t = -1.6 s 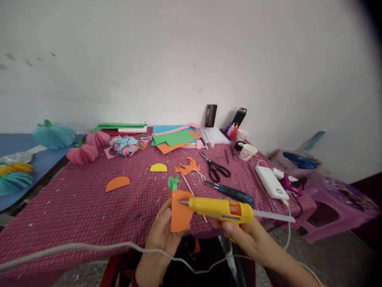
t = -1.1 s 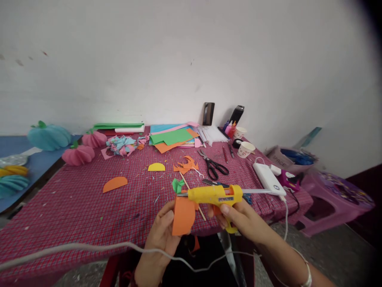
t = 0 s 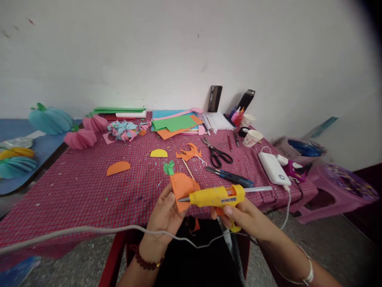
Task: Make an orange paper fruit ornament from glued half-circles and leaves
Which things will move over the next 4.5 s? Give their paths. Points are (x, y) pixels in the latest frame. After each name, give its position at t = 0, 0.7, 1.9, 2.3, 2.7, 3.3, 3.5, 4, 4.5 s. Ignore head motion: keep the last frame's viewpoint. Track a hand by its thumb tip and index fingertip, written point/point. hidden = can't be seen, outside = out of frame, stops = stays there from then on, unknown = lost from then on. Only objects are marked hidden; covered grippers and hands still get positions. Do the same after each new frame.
yellow hot glue gun: (218, 197) (220, 200) (228, 193) (229, 192) (238, 162) (223, 156) (223, 156) (226, 159) (226, 159)
orange paper fruit ornament with green leaves: (181, 190) (179, 185) (187, 199) (184, 197) (156, 186) (158, 185) (151, 184) (156, 184) (168, 187)
left hand: (176, 192)/(178, 180) (174, 189)/(175, 180) (179, 196)/(185, 189) (174, 194)/(181, 188) (149, 189)/(159, 180) (151, 186)/(162, 178) (144, 185)/(156, 175) (148, 185)/(159, 177) (159, 189)/(164, 181)
right hand: (223, 207)/(214, 219) (223, 210)/(219, 221) (232, 202)/(229, 213) (232, 203)/(228, 211) (237, 170)/(234, 161) (225, 163)/(223, 153) (226, 162)/(223, 154) (193, 193)/(181, 184) (199, 175)/(188, 172)

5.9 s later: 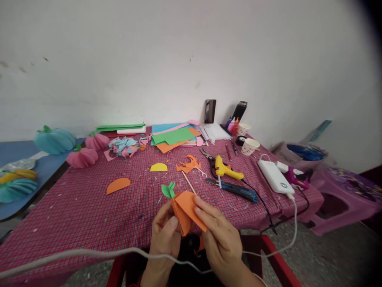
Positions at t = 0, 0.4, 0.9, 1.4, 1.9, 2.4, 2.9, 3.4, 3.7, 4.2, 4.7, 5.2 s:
orange paper fruit ornament with green leaves: (181, 214) (179, 213) (183, 215) (185, 215) (187, 218) (191, 219) (191, 219) (192, 219) stops
orange paper half-circle: (191, 209) (220, 197) (229, 207) (215, 215) (200, 226) (198, 225) (198, 224) (198, 223) (198, 222) stops
left hand: (178, 215)/(176, 200) (174, 214)/(175, 201) (174, 217)/(182, 204) (178, 217)/(180, 203) (183, 218)/(185, 205) (186, 219)/(186, 205) stops
right hand: (206, 224)/(196, 211) (232, 201)/(228, 193) (234, 203)/(229, 194) (224, 203)/(226, 217) (208, 216)/(216, 230) (206, 213)/(214, 228) stops

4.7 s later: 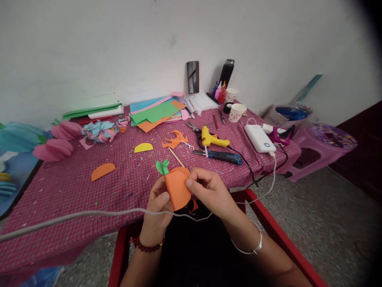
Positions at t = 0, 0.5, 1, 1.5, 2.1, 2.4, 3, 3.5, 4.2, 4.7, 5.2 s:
yellow hot glue gun: (211, 139) (211, 139) (211, 139) (211, 139) (211, 139) (206, 136) (216, 140) (201, 170) (201, 171) (200, 172) (201, 185)
orange paper fruit ornament with green leaves: (176, 188) (176, 188) (176, 188) (170, 186) (134, 182) (147, 180) (167, 180) (170, 189) (171, 189) (171, 190) (168, 186)
orange paper half-circle: (178, 190) (178, 190) (178, 190) (171, 187) (135, 182) (147, 181) (169, 181) (172, 190) (172, 190) (172, 191) (168, 186)
left hand: (168, 193)/(168, 178) (168, 192)/(169, 177) (168, 192)/(170, 179) (161, 187)/(164, 183) (125, 186)/(136, 173) (139, 184)/(146, 175) (157, 184)/(160, 173) (160, 190)/(166, 176) stops
right hand: (186, 181)/(194, 191) (187, 181)/(194, 192) (186, 181)/(193, 193) (181, 202)/(172, 190) (180, 177)/(179, 170) (207, 143)/(204, 133) (212, 150)/(206, 150) (203, 180)/(196, 182) (203, 182)/(201, 185) (201, 184)/(199, 184) (203, 198)/(203, 198)

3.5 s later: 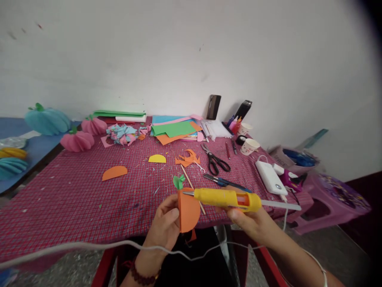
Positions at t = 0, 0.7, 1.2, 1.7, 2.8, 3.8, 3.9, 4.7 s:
yellow hot glue gun: (227, 199) (227, 201) (225, 201) (224, 215) (230, 219) (236, 210) (236, 209) (234, 218)
orange paper fruit ornament with green leaves: (188, 210) (188, 211) (187, 212) (186, 207) (181, 206) (188, 218) (187, 218) (182, 209)
orange paper half-circle: (190, 212) (189, 213) (188, 213) (187, 207) (182, 206) (187, 219) (187, 219) (182, 210)
left hand: (179, 210)/(184, 195) (178, 210)/(184, 195) (177, 210)/(184, 195) (177, 210)/(183, 197) (171, 205)/(180, 192) (178, 214)/(193, 203) (178, 214)/(193, 203) (173, 208)/(185, 198)
right hand: (228, 210)/(217, 211) (228, 213)/(221, 215) (225, 214)/(220, 214) (227, 231)/(222, 230) (230, 233)/(231, 234) (238, 222)/(234, 223) (238, 221)/(233, 220) (231, 231)/(234, 232)

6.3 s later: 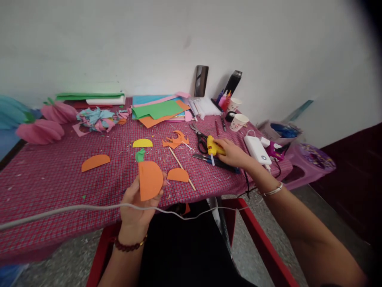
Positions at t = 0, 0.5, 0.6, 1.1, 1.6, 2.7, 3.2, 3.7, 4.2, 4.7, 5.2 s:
orange paper fruit ornament with green leaves: (150, 179) (144, 179) (144, 179) (155, 185) (169, 184) (171, 193) stops
orange paper half-circle: (150, 180) (145, 180) (144, 179) (156, 185) hidden hidden hidden hidden hidden hidden hidden
orange paper half-circle: (178, 175) (173, 175) (172, 175) (183, 176) (187, 186) (180, 197) (180, 195) (179, 193) (176, 193) stops
left hand: (141, 180)/(150, 171) (135, 180)/(146, 172) (134, 180)/(145, 172) (143, 187)/(153, 174) (164, 187)/(167, 175) (165, 193)/(168, 179) stops
right hand: (219, 154)/(214, 142) (179, 178)/(176, 169) (179, 178)/(177, 170) (192, 171)/(191, 172) (188, 176)/(189, 184) (184, 187)/(184, 191) (185, 186)/(184, 190) (184, 185)/(184, 189) (182, 185)/(183, 188) stops

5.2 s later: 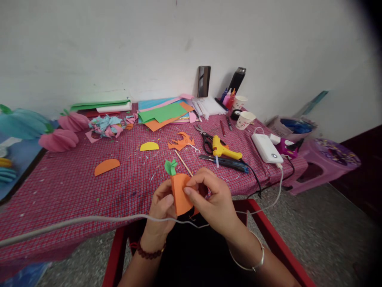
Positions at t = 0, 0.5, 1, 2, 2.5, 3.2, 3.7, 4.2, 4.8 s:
orange paper fruit ornament with green leaves: (181, 194) (179, 193) (133, 223) (158, 189) (177, 177) (169, 177) (159, 173) (141, 178) (179, 192)
orange paper half-circle: (183, 195) (181, 193) (134, 225) (159, 190) (178, 178) (169, 178) (159, 174) (141, 179) (180, 193)
orange paper half-circle: (107, 167) (107, 167) (107, 167) (200, 159) (193, 163) (183, 168) (176, 169) stops
left hand: (175, 195)/(178, 180) (171, 194)/(176, 180) (105, 227)/(142, 196) (151, 190)/(161, 176) (170, 177)/(177, 170) (161, 177)/(165, 173) (154, 175)/(155, 170) (133, 180)/(141, 173) (175, 194)/(175, 177)
right hand: (187, 187)/(189, 192) (190, 184)/(189, 187) (118, 163)/(114, 160) (189, 155)/(197, 161) (192, 158)/(196, 161) (183, 164)/(188, 167) (179, 167)/(180, 170) (220, 154)/(214, 151) (228, 156)/(221, 145)

